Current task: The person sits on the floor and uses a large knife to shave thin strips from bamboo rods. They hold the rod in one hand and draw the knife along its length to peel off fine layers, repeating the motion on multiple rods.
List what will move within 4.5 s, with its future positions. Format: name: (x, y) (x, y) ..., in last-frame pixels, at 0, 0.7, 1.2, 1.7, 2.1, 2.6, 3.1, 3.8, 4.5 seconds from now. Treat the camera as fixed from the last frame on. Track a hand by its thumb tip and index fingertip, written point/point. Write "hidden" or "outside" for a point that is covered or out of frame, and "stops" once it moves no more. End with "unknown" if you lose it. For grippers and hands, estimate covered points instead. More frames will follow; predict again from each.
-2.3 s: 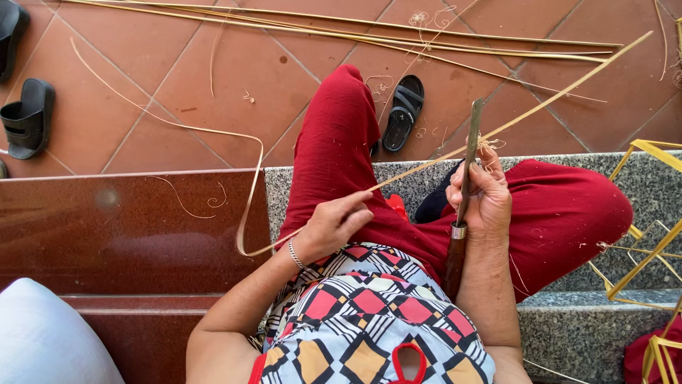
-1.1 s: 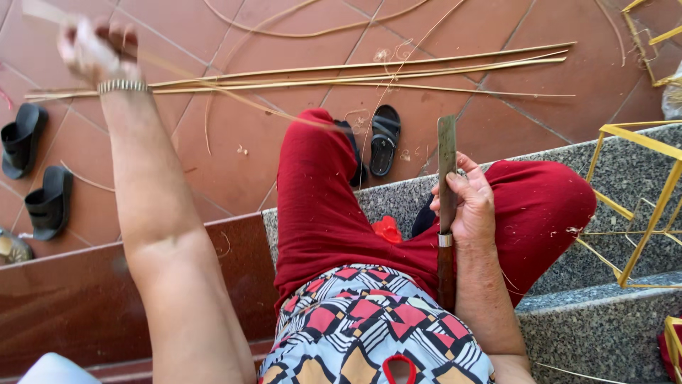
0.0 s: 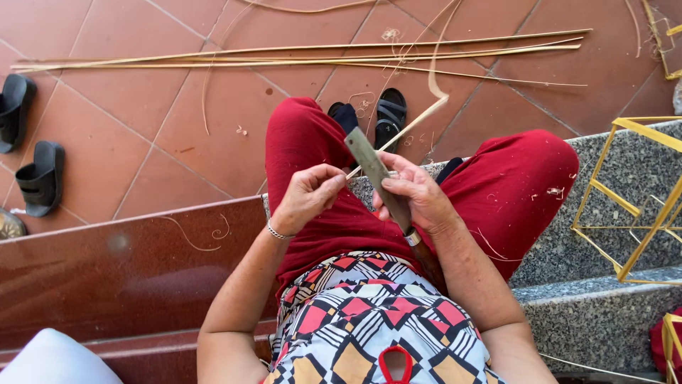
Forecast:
large knife with wooden handle: (396, 205) (397, 205) (416, 204) (394, 208) (414, 202) (423, 198) (402, 206) (408, 206) (422, 200)
long thin bamboo strip: (437, 105) (446, 123) (452, 136) (435, 131) (439, 145) (420, 154) (406, 158) (379, 178) (359, 183)
left hand: (341, 176)/(347, 178) (327, 203)/(329, 206) (286, 221)/(288, 222) (336, 201)/(340, 192) (335, 198)/(335, 195) (284, 206)/(285, 201) (368, 183)/(366, 178) (347, 201)/(346, 195) (282, 215)/(281, 212)
right hand: (387, 182)/(370, 157) (389, 178)/(384, 168) (413, 171)/(411, 162) (383, 178)/(381, 170) (409, 171)/(407, 161) (423, 164)/(425, 154) (394, 174)/(397, 164) (402, 175)/(405, 165) (423, 167)/(424, 158)

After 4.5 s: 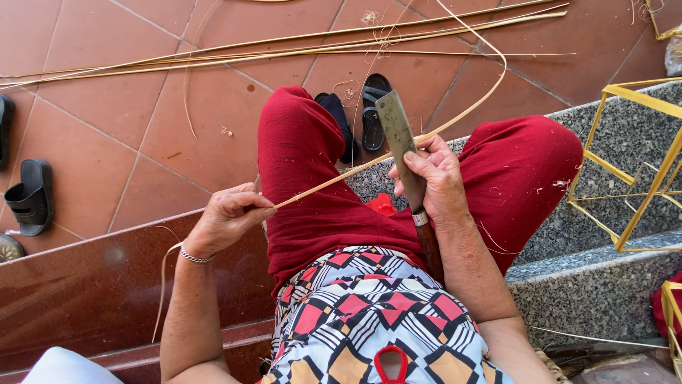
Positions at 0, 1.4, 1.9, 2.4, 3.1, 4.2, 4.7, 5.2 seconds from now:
long thin bamboo strip: (346, 175) (304, 196) (286, 201) (281, 192) (286, 190) (282, 188) (279, 190) (275, 219)
left hand: (272, 213)/(270, 210) (317, 195)/(314, 193) (275, 211)/(274, 209) (316, 195)/(316, 176) (326, 187)/(327, 182) (324, 192)/(325, 169) (356, 155)/(362, 151) (355, 166)/(363, 172)
right hand: (411, 154)/(412, 144) (403, 156)/(405, 147) (410, 154)/(411, 144) (402, 157)/(405, 146) (409, 156)/(411, 147) (413, 154)/(415, 145) (413, 163)/(392, 136) (421, 166)/(412, 118)

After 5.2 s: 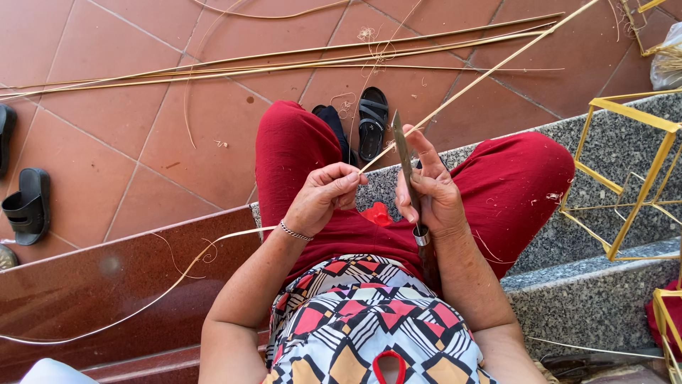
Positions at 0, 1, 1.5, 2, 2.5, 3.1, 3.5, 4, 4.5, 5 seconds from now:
large knife with wooden handle: (415, 203) (415, 206) (417, 204) (418, 206) (423, 202) (389, 207) (397, 207) (401, 205) (401, 206) (393, 204)
long thin bamboo strip: (275, 227) (270, 236) (270, 237) (270, 239) (270, 239) (261, 254) (276, 247) (284, 239) (290, 233) (287, 231)
left hand: (353, 175)/(361, 181) (352, 177)/(361, 185) (351, 175)/(359, 184) (351, 179)/(360, 187) (352, 181)/(361, 189) (361, 165)/(366, 175) (374, 165)/(371, 180) (377, 164)/(369, 183) (370, 167)/(367, 183) (363, 170)/(360, 187)
right hand: (416, 175)/(407, 129) (418, 178)/(403, 137) (423, 178)/(408, 135) (419, 179)/(399, 139) (426, 175)/(420, 131) (393, 185)/(401, 149) (258, 212)/(251, 195) (456, 112)/(451, 114) (431, 138)/(426, 130) (479, 159)/(489, 132)

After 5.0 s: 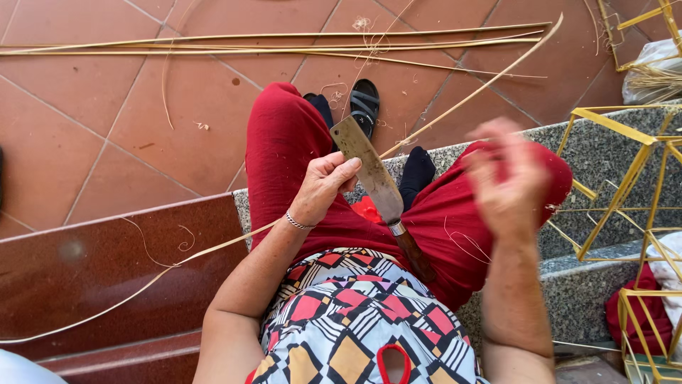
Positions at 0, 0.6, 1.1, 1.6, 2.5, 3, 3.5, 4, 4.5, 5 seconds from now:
large knife with wooden handle: (386, 198) (406, 194) (386, 201) (391, 199) (410, 192) (385, 204) (379, 206) (376, 206) (414, 192) (393, 199)
long thin bamboo strip: (275, 223) (267, 216) (265, 207) (253, 213) (197, 226) (222, 242) (208, 248) (205, 259) (193, 290) (238, 262)
left hand: (356, 163)/(352, 180) (355, 174)/(364, 169) (350, 183)/(354, 178) (331, 201)/(336, 195) (274, 214)/(278, 208) (344, 195)/(347, 185) (341, 200)/(346, 192) (334, 207)/(339, 200) (295, 224)/(302, 217) (333, 179)/(340, 181)
right hand: (474, 157)/(486, 131) (399, 174)/(392, 145) (379, 179)/(377, 162) (384, 178)/(383, 165) (410, 169)/(409, 153) (379, 183)/(377, 167) (373, 189)/(373, 175) (371, 190)/(371, 176) (414, 169)/(416, 159) (390, 182)/(382, 150)

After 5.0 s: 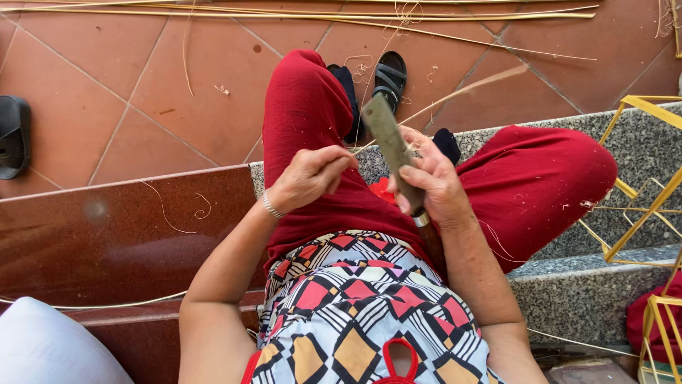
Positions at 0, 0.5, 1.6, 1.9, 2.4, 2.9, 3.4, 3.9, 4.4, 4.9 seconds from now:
large knife with wooden handle: (408, 187) (470, 160) (390, 193) (388, 195) (404, 186) (385, 196) (383, 196) (382, 197) (395, 191) (391, 191)
long thin bamboo strip: (245, 240) (300, 190) (308, 198) (303, 200) (251, 227) (278, 213) (303, 208) (302, 206) (255, 235) (244, 243)
left hand: (347, 162)/(354, 165) (319, 184)/(326, 185) (346, 188)/(354, 188) (345, 192)/(352, 187) (335, 200)/(342, 198) (331, 191)/(340, 192) (349, 187)/(355, 181) (347, 184)/(354, 181) (341, 192)/(351, 192) (341, 196)/(348, 187)
right hand: (406, 169)/(400, 135) (479, 136)/(482, 110) (384, 176)/(384, 162) (382, 177)/(381, 165) (397, 165)/(397, 155) (377, 177)/(375, 165) (377, 179)/(376, 167) (376, 182)/(373, 165) (387, 174)/(386, 159) (383, 175)/(383, 159)

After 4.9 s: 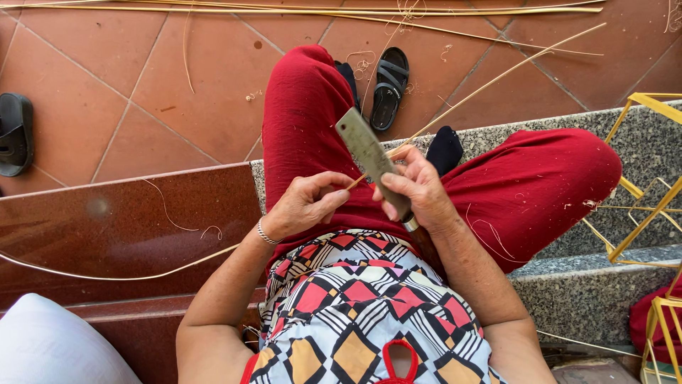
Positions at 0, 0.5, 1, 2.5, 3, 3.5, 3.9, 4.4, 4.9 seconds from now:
large knife with wooden handle: (394, 192) (386, 199) (393, 195) (382, 202) (393, 192) (397, 197) (390, 197) (388, 202) (394, 200)
long thin bamboo strip: (245, 242) (242, 245) (231, 251) (245, 246) (238, 253) (232, 257) (232, 257) (225, 252) (214, 255)
left hand: (343, 196)/(351, 187) (348, 191)/(356, 185) (340, 202)/(346, 196) (347, 174)/(351, 171) (348, 180)/(353, 173) (349, 182)/(356, 174) (349, 186)/(357, 177) (357, 189)/(364, 181) (348, 200)/(353, 191)
right hand: (387, 176)/(386, 159) (379, 182)/(380, 168) (388, 180)/(386, 166) (374, 191)/(377, 145) (388, 180)/(388, 144) (389, 181)/(379, 154) (381, 180)/(380, 163) (381, 184)/(381, 170) (387, 183)/(388, 171)

